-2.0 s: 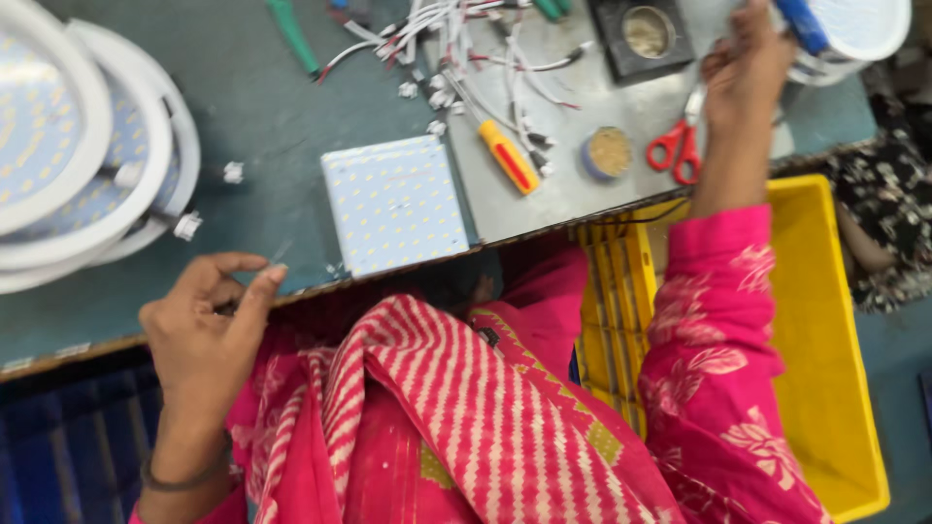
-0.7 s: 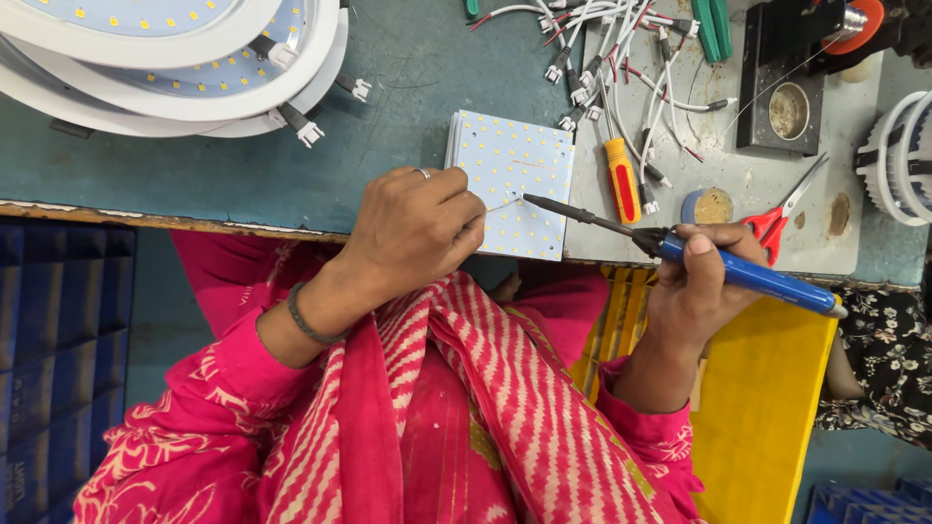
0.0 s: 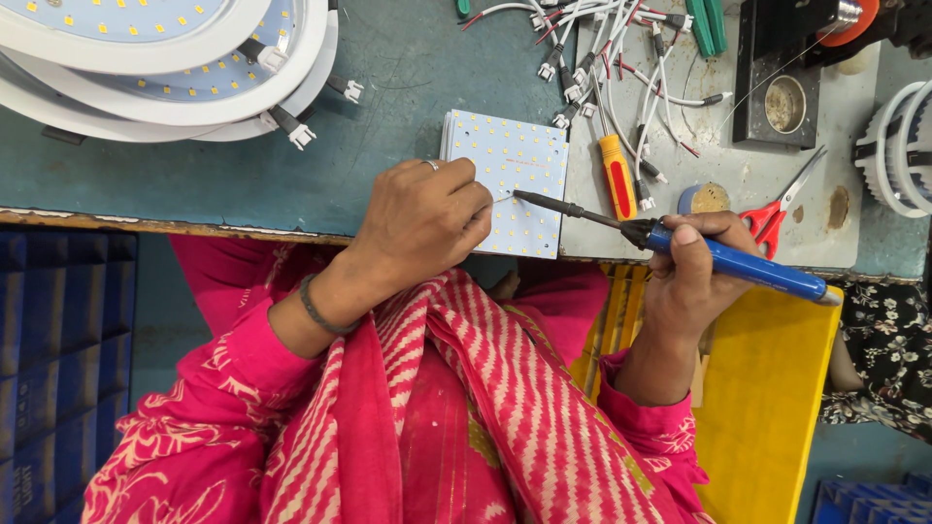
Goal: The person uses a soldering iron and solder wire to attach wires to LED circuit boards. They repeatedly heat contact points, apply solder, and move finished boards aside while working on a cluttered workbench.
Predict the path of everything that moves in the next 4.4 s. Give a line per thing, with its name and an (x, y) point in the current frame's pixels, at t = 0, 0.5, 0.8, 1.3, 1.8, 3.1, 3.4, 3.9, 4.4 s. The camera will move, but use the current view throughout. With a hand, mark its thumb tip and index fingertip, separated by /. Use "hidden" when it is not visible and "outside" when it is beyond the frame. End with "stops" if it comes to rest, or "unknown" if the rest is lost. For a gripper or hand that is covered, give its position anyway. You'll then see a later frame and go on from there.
blue soldering iron: (689, 247) (679, 244) (671, 240) (701, 250) (721, 252) (664, 225) (704, 238) (693, 240) (666, 231)
piece of solder wire: (499, 199) (490, 198) (488, 198) (477, 189) hidden hidden (475, 164) (499, 189) (477, 180)
square LED board: (507, 185) (507, 185) (507, 185) (506, 185) (473, 140) (489, 76) stops
left hand: (488, 210)/(472, 210) (477, 210)/(463, 209) (478, 206)/(465, 206) (453, 182)/(446, 175) (431, 93)/(429, 88) (489, 183)/(478, 184) (457, 179)/(470, 160) (478, 198)/(464, 197) (456, 195)/(445, 193)
right hand: (694, 230)/(691, 230) (684, 226)/(679, 229) (672, 223)/(667, 227) (719, 235)/(713, 237) (749, 244)/(741, 242) (674, 210)/(667, 213) (721, 223)/(710, 224) (706, 226)/(703, 227) (668, 215)/(664, 217)

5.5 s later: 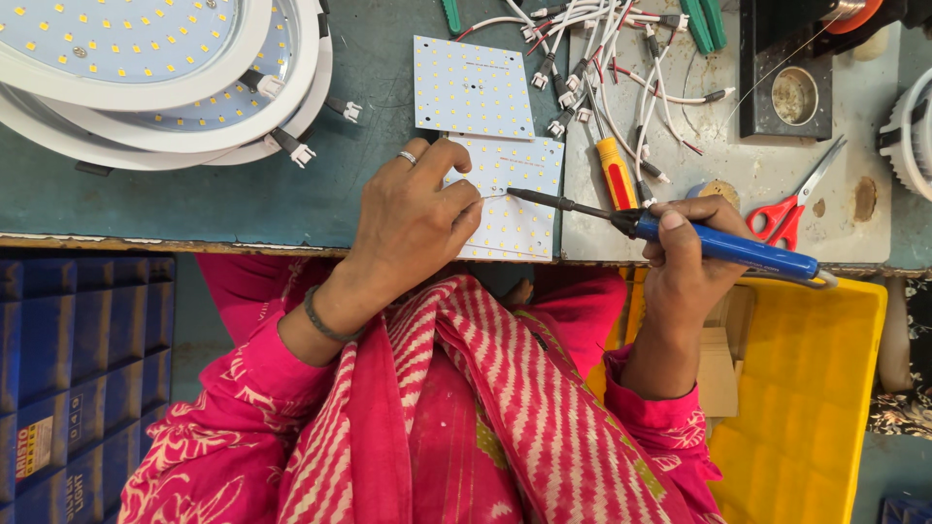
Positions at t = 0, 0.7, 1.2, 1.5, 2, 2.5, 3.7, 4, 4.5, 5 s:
blue soldering iron: (676, 231) (711, 240) (732, 247) (740, 247) (681, 246) (653, 249) (634, 247) (631, 248) (717, 255) (731, 264)
piece of solder wire: (491, 196) (426, 205) (424, 239) (434, 234) (451, 226) (467, 219) (458, 218) (458, 219) (418, 282) hidden
square LED board: (504, 198) (504, 198) (482, 205) (472, 101) (426, 38) stops
left hand: (476, 202)/(464, 205) (418, 210)/(418, 200) (396, 231)/(405, 231) (354, 147)/(363, 147) (445, 203)/(433, 204) (451, 225)/(438, 226) (445, 222)/(435, 224) (449, 220)/(439, 221) (405, 280)/(406, 280) (404, 286)/(403, 289)
right hand: (673, 215)/(672, 217) (724, 225)/(721, 228) (751, 237)/(744, 240) (769, 243)/(760, 238) (698, 235)/(692, 238) (657, 234)/(656, 237) (633, 232)/(631, 233) (634, 234)/(632, 237) (740, 248)/(736, 244) (759, 259)/(748, 259)

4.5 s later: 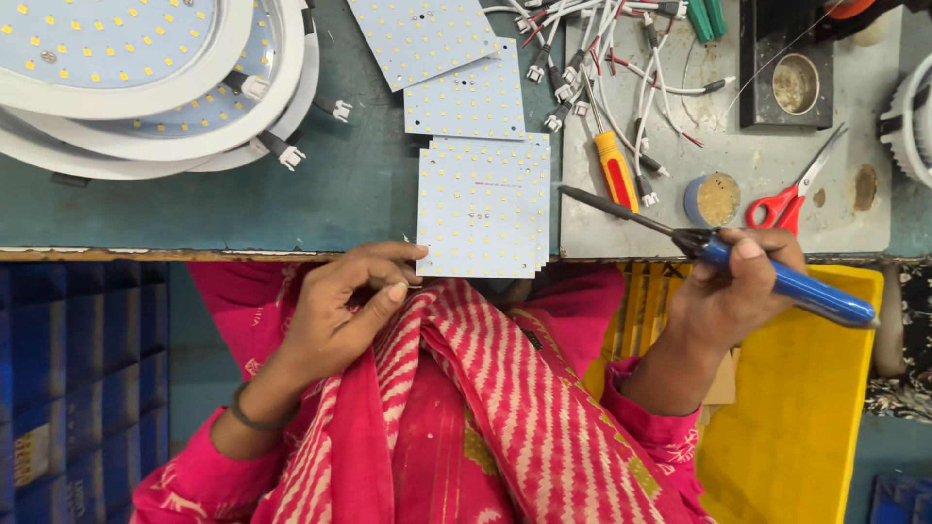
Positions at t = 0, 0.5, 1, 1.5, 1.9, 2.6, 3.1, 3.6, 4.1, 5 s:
blue soldering iron: (728, 256) (742, 265) (722, 267) (705, 244) (705, 246) (694, 246) (678, 261) (671, 265) (669, 263) (677, 261)
piece of solder wire: (415, 287) hidden hidden hidden (469, 192) (479, 209) (494, 208) (495, 207) (483, 200) (461, 187)
square LED board: (479, 213) (469, 224) outside outside stops
left hand: (401, 285)/(403, 284) (399, 293)/(399, 295) (411, 68)/(406, 72) (452, 191)/(452, 176) (446, 201)/(445, 192) (465, 223)/(458, 220) (479, 228)/(471, 220) (484, 222)/(471, 221) (469, 221)/(457, 219) (448, 200)/(443, 192)
right hand: (753, 250)/(749, 244) (772, 261)/(760, 260) (748, 259)/(743, 255) (722, 233)/(712, 235) (721, 235)/(708, 238) (708, 238)/(702, 240) (689, 248)/(683, 250) (675, 254)/(673, 257) (676, 251)/(672, 254) (692, 251)/(688, 252)

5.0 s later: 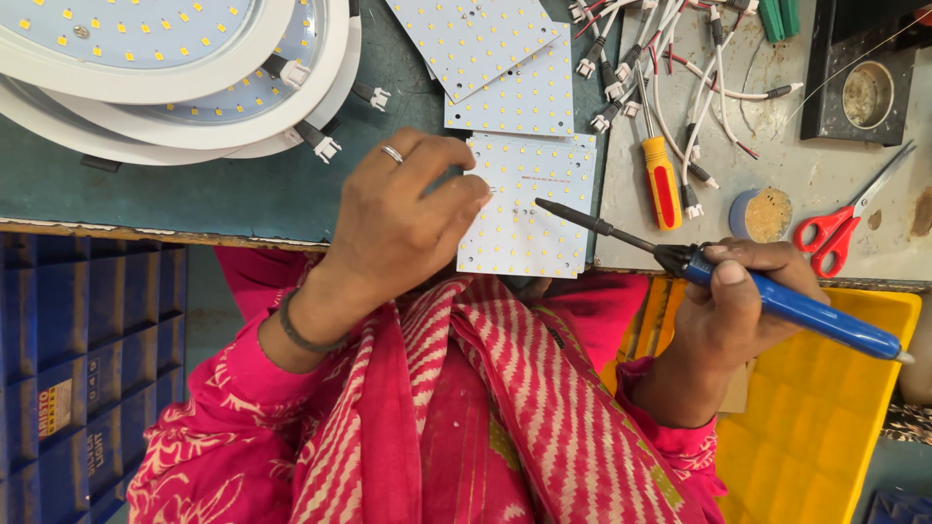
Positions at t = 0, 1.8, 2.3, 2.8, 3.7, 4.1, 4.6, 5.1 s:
blue soldering iron: (719, 275) (776, 288) (778, 288) (806, 293) (846, 318) (844, 315) (827, 307) (828, 306)
piece of solder wire: (494, 191) hidden hidden hidden (491, 275) (497, 270) (493, 247) (495, 236)
square LED board: (472, 23) hidden hidden outside (560, 321) (561, 311) (546, 281) (548, 272)
right hand: (737, 267)/(732, 265) (817, 292)/(794, 287) (819, 289)/(795, 287) (846, 305)/(830, 297) (892, 327)/(855, 322) (889, 328)/(849, 324) (878, 328)/(836, 307) (865, 335)/(809, 321)

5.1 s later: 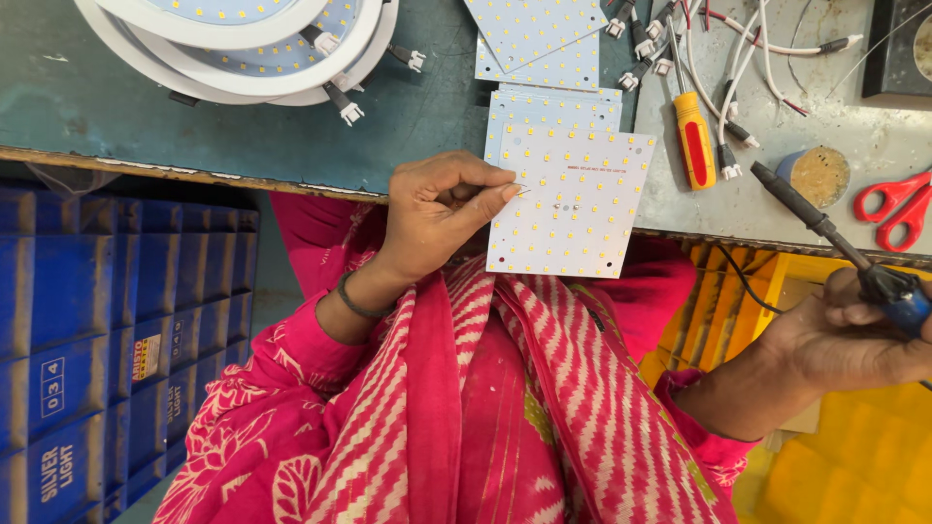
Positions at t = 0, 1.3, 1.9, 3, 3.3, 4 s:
blue soldering iron: (900, 298) (888, 292) (882, 284) (881, 299) (877, 289) (668, 233)
square LED board: (568, 202) outside (542, 5) stops
square LED board: (553, 114) (553, 114) (553, 114) (552, 182) (556, 174) (555, 162)
left hand: (508, 192)/(506, 180) outside (456, 205)/(463, 203) (468, 214)/(464, 222) (474, 220)/(470, 225) (510, 259)/(503, 247)
right hand: outside/(876, 315) outside/(897, 299) outside/(886, 286) outside/(898, 299) outside/(895, 292) (608, 268)/(641, 228)

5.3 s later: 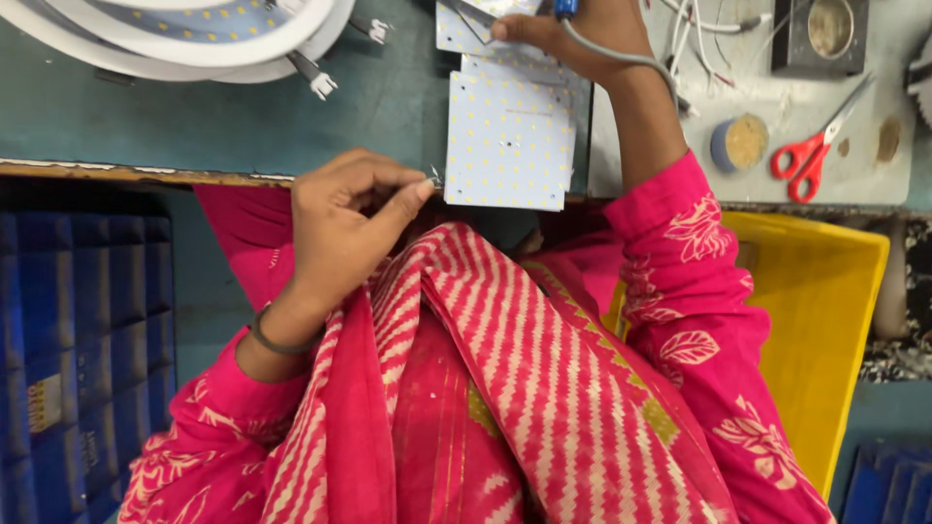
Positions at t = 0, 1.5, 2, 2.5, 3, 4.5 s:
blue soldering iron: (565, 7) (638, 126) (678, 121) (731, 195) (699, 200) (665, 191)
piece of solder wire: (437, 182) (525, 196) (550, 177) (510, 170) (476, 163) (469, 154)
square LED board: (488, 12) hidden hidden outside stops
left hand: (427, 187)/(423, 180) (505, 196)/(496, 186) (526, 173)/(509, 168) (456, 149)/(446, 148) (462, 170)/(449, 172) (459, 160)/(446, 162)
right hand: (509, 36)/(537, 8) (552, 186)/(629, 141) (581, 178)/(674, 136) (743, 229)/(755, 174) (711, 191)/(706, 185) (664, 175)/(663, 170)

